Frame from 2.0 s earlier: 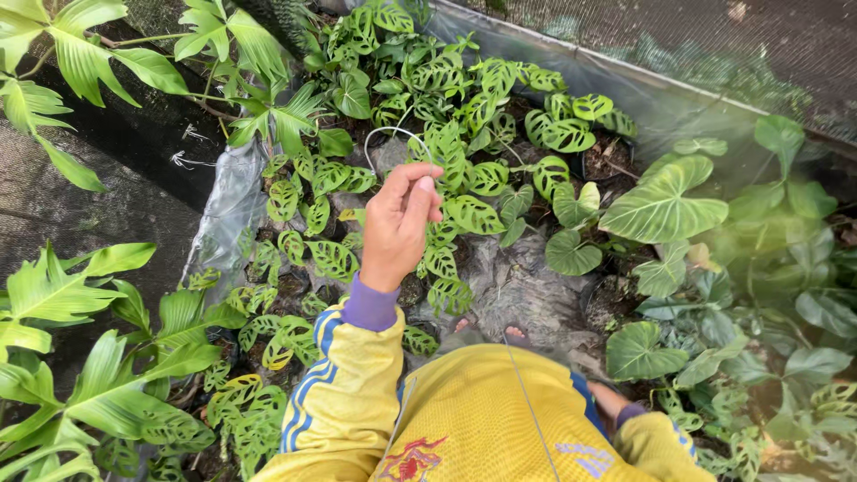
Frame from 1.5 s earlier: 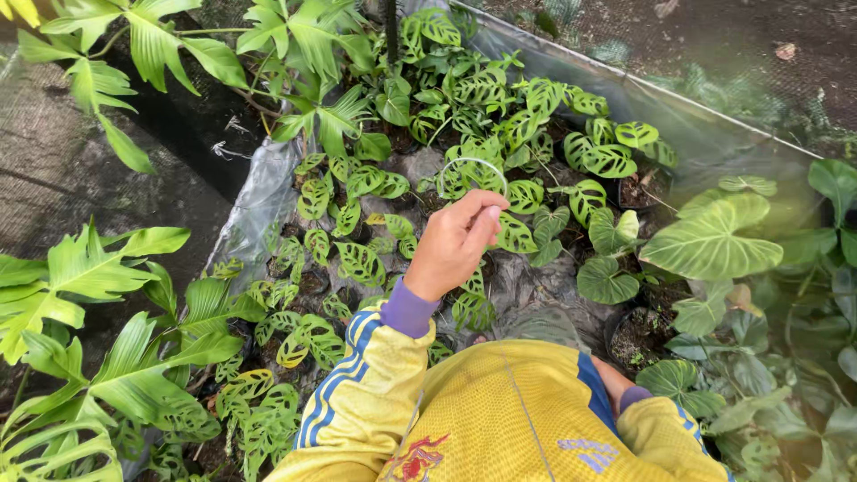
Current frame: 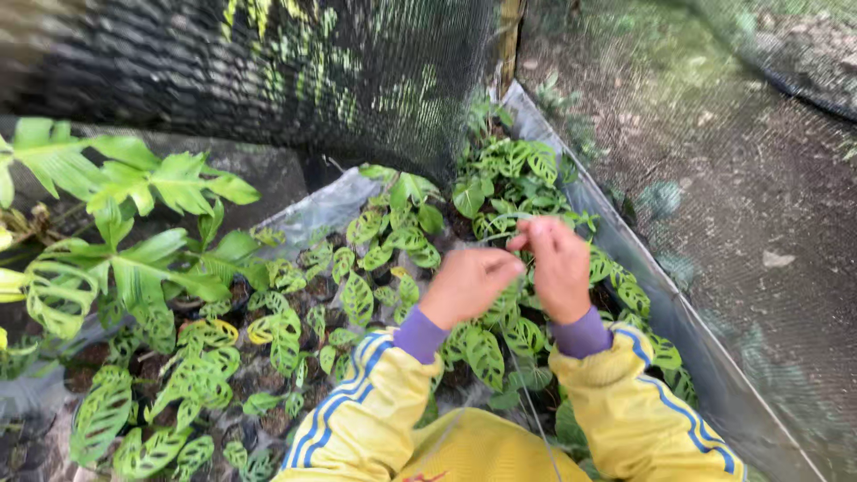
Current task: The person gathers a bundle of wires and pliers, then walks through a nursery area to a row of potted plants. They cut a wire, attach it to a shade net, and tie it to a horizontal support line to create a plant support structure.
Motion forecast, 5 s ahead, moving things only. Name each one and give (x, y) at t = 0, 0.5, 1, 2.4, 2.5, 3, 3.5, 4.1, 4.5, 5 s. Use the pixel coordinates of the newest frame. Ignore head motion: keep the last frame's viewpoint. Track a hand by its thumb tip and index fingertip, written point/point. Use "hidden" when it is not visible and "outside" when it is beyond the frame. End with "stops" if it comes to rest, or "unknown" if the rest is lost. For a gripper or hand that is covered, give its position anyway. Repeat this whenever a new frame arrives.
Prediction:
thin metal wire: (506, 234) (538, 195) (459, 174) (407, 194) (405, 192) (392, 197) (368, 196) (373, 211) (371, 209) (366, 203)
black shade net: (281, 74) (269, 43) (234, 123) (381, 135) (370, 138) (319, 143) (237, 152) (299, 147) (255, 160) (265, 159)
left hand: (511, 262)/(505, 263) (434, 135)/(431, 125) (389, 203)/(418, 193) (404, 209)/(416, 212) (402, 210)/(414, 212) (378, 204)/(388, 209) (355, 213)/(337, 193) (361, 210)/(368, 221) (366, 215)/(374, 215) (383, 220)/(387, 216)
right hand: (542, 223)/(525, 226) (566, 166)/(544, 172) (486, 174)/(469, 180) (424, 207)/(424, 202) (422, 207)/(422, 203) (401, 204)/(405, 211) (375, 197)/(384, 202) (383, 213)/(375, 222) (381, 227)/(374, 217) (385, 237)/(390, 226)

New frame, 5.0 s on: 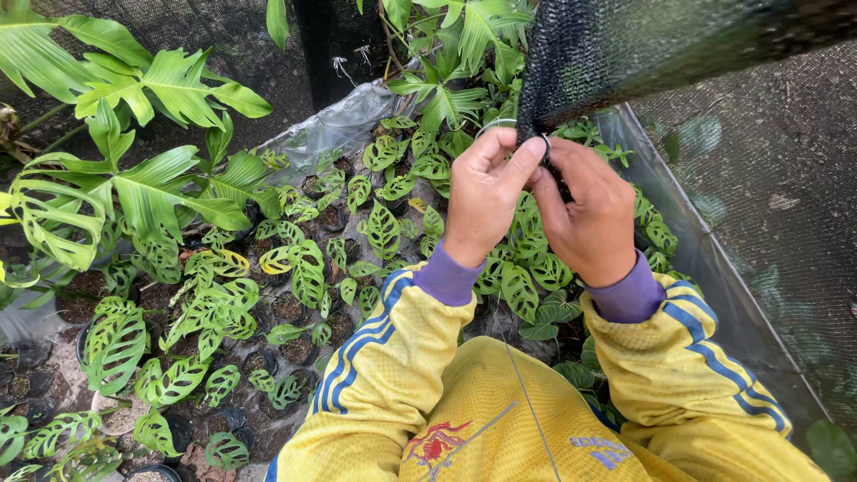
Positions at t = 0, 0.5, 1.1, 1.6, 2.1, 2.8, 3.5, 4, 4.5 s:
thin metal wire: (516, 125) (545, 167) (563, 171) (550, 191) (547, 201) (546, 172) (560, 178) (546, 207) (521, 151)
black shade net: (643, 51) (673, 54) (691, 59) (695, 65) (703, 71) (695, 78) (694, 92) (687, 112) (679, 117)
left hand: (536, 148)/(537, 143) (567, 199)/(539, 107) (565, 163)/(551, 167) (557, 140)/(571, 162) (566, 137)/(566, 140) (569, 149)/(588, 126) (566, 153)/(588, 146) (548, 180)/(555, 207) (547, 180)/(565, 172)
right hand: (539, 170)/(549, 156) (582, 178)/(556, 161) (589, 176)/(575, 183) (586, 155)/(583, 152) (528, 229)/(542, 211) (522, 224)/(539, 213) (624, 152)/(619, 156) (572, 149)/(561, 147) (568, 153)/(559, 151)

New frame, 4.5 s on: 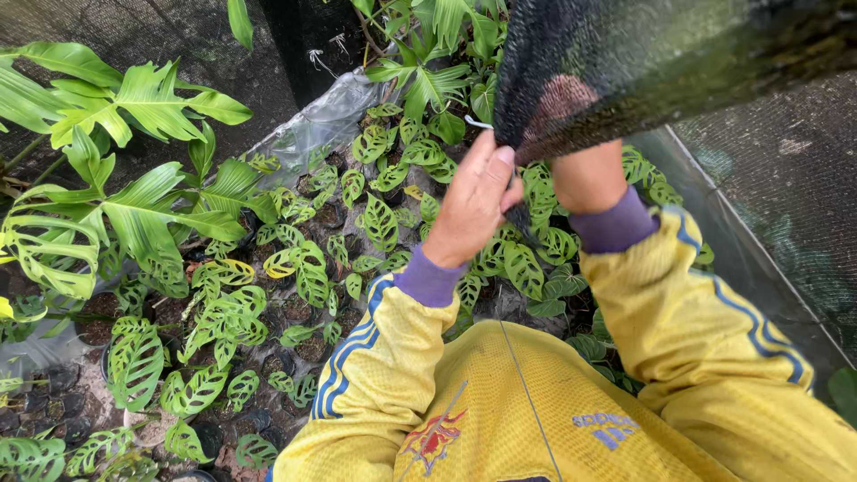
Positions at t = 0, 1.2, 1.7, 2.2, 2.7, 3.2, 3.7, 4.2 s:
thin metal wire: (482, 126) (533, 162) (527, 167) (536, 169) (530, 168) (527, 159) (536, 149) (540, 148)
black shade net: (643, 67) (654, 83) (647, 95) (649, 87) (647, 88) (644, 88) (662, 91) (661, 88)
left hand: (512, 154)/(531, 142) (512, 158)/(536, 146) (515, 151)/(542, 156) (521, 144)/(543, 134) (517, 146)/(541, 131) (517, 141)/(537, 126) (532, 153)/(539, 146) (529, 157)/(544, 138)
right hand: (531, 122)/(522, 120) (548, 179)/(559, 166) (538, 179)/(534, 167) (520, 228)/(537, 199) (533, 214)/(544, 186) (588, 176)/(592, 173) (592, 195)/(599, 184) (573, 205)/(580, 186)

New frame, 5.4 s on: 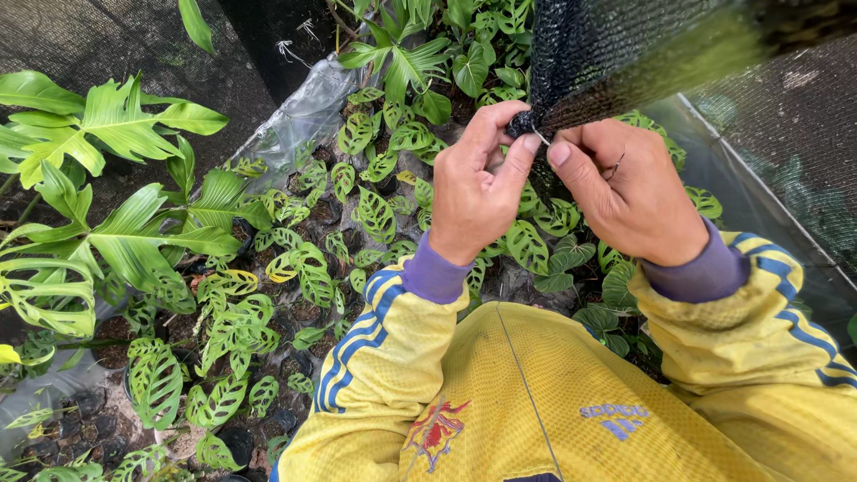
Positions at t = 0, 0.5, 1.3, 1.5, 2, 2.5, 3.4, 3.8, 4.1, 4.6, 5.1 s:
thin metal wire: (540, 137) (546, 147) (552, 141) (551, 137) (572, 154) (577, 155) (553, 143) (537, 148) (533, 138) (541, 152) (550, 133)
black shade net: (649, 51) (647, 52) (652, 55) (659, 53) (660, 53) (662, 51) (666, 55) (644, 61) (644, 59) (647, 62) (651, 58)
left hand: (530, 143)/(526, 112) (524, 148)/(524, 119) (537, 146)/(530, 107) (537, 142)/(528, 106) (530, 150)/(542, 114) (528, 148)/(538, 118) (557, 150)/(554, 123) (542, 159)/(542, 131) (542, 163)/(541, 125) (542, 164)/(548, 134) (539, 147)/(548, 120)
right hand: (553, 150)/(560, 156) (543, 180)/(552, 146) (592, 115)/(596, 102) (578, 141)/(589, 127) (537, 177)/(549, 163) (554, 178)/(578, 153) (571, 160)/(583, 144) (547, 177)/(566, 151) (563, 172)/(557, 143) (562, 164)/(579, 145) (543, 131)/(565, 116)

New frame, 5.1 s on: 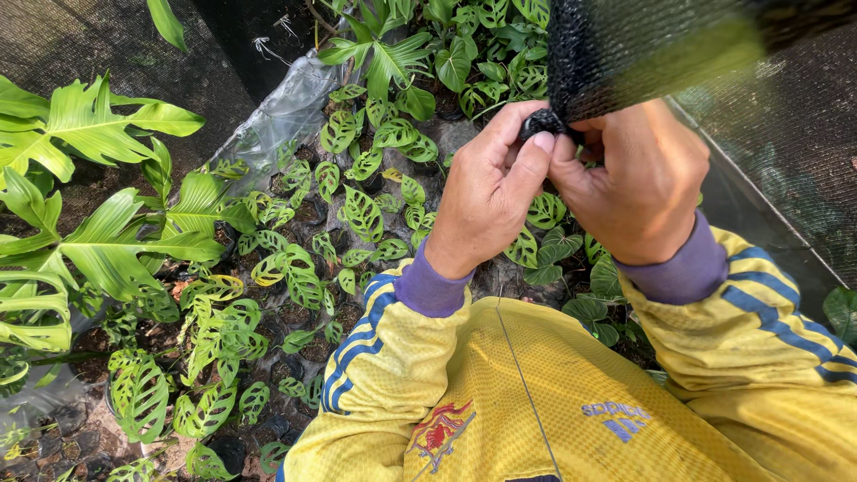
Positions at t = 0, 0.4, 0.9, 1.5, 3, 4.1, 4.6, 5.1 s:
thin metal wire: (557, 127) (548, 144) (534, 151) (508, 173) (475, 147) (465, 161) (466, 164) (459, 160)
black shade net: (663, 48) (651, 50) (646, 51) (622, 49) (579, 40) (552, 46) (573, 47) (558, 54)
left hand: (545, 142)/(552, 113) (534, 150)/(528, 135) (526, 159)/(526, 136) (550, 167)/(537, 118) (484, 160)/(492, 158) (463, 173)/(481, 183) (471, 182)/(475, 183) (452, 172)/(473, 187)
right hand: (551, 125)/(576, 109) (575, 148)/(580, 158) (556, 159)/(562, 142) (556, 127)/(539, 104) (481, 139)/(464, 107) (481, 154)/(448, 106) (499, 166)/(463, 126) (477, 152)/(458, 121)

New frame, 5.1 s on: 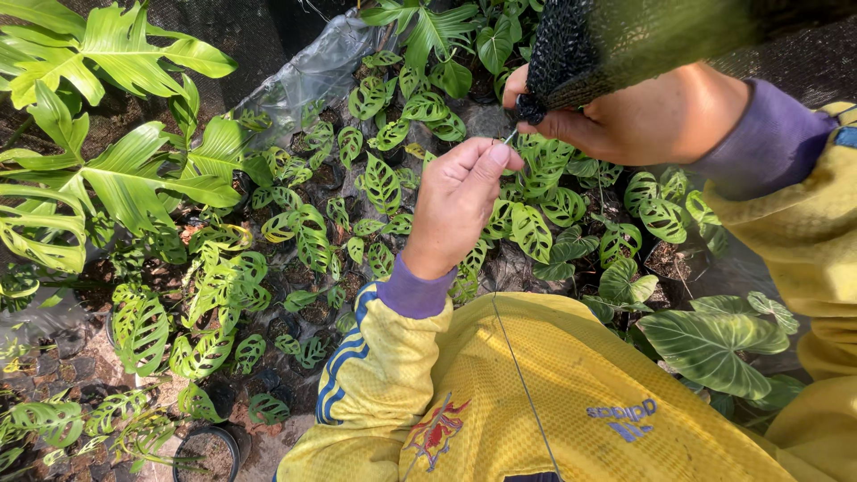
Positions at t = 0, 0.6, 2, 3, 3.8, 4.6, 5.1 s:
thin metal wire: (510, 138) (506, 133) (551, 157) (523, 134) (517, 148) (528, 63) (518, 139)
black shade net: (643, 37) (632, 33) (628, 33) outside outside hidden hidden
left hand: (502, 149)/(519, 168) (497, 131)/(513, 116) (568, 87)/(585, 89) (518, 27)/(528, 57) (534, 53)/(525, 44) (470, 56)/(477, 22) (498, 232)/(513, 234)
right hand: (533, 133)/(519, 96) (526, 126)/(516, 92) (548, 175)/(530, 168) (540, 142)/(522, 147) (526, 169)/(517, 171) (536, 104)/(514, 117) unknown

